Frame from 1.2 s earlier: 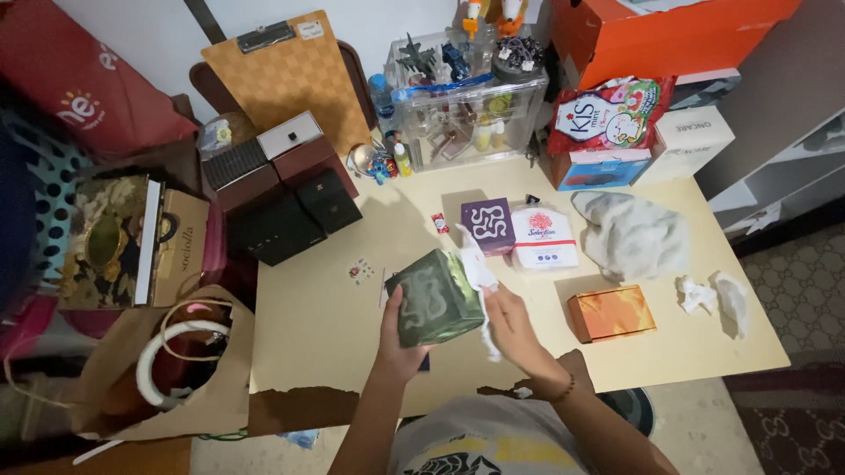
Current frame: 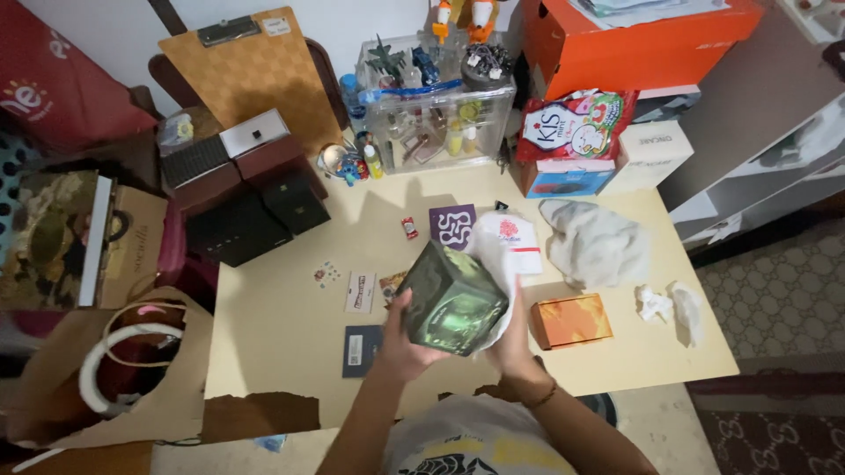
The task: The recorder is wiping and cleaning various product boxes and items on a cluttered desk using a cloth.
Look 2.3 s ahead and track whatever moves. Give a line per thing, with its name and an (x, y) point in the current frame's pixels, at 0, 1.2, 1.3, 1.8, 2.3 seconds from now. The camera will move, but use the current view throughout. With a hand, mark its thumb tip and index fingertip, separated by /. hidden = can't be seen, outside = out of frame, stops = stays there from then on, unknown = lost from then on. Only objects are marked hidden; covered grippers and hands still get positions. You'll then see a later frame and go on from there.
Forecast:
green patterned box: (452, 300) (453, 298) (449, 302) (426, 306) (381, 296)
white wiping cloth: (499, 280) (508, 316) (501, 326) (472, 349) (433, 310)
left hand: (405, 295)/(444, 286) (390, 298)/(430, 286) (387, 292)/(428, 280) (359, 294)/(373, 276) (367, 331)/(326, 287)
right hand: (523, 282)/(488, 264) (488, 271)/(469, 269) (486, 277)/(469, 282) (452, 297)/(437, 295) (442, 287)/(428, 285)

